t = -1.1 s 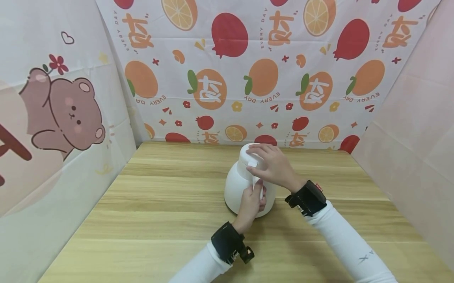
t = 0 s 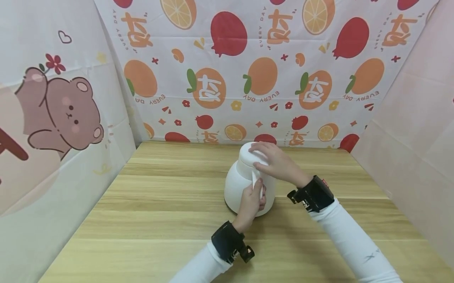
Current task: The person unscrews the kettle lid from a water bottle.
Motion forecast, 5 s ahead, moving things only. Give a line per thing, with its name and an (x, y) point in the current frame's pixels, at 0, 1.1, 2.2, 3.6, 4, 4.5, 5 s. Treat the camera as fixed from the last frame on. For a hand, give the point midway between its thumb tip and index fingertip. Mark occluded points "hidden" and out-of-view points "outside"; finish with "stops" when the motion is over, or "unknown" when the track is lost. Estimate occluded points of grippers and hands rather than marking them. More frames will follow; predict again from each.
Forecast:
white round kettle lid: (253, 153) (254, 154) (254, 154) (272, 141) (285, 144) (294, 150) (299, 159)
right hand: (240, 158) (244, 159) (234, 157) (262, 136) (278, 135) (289, 139) (295, 148)

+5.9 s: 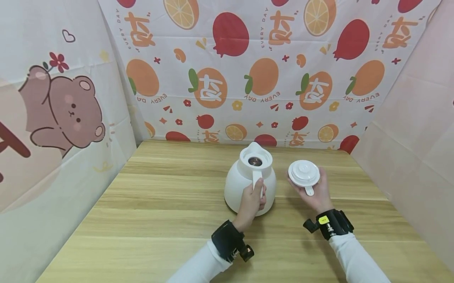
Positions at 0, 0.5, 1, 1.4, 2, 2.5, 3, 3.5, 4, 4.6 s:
white round kettle lid: (304, 173) (304, 180) (304, 184) (304, 187) (304, 188) (304, 188) (303, 189) (305, 190) stops
right hand: (298, 164) (299, 173) (298, 177) (298, 179) (300, 181) (303, 183) (303, 184) (306, 185) stops

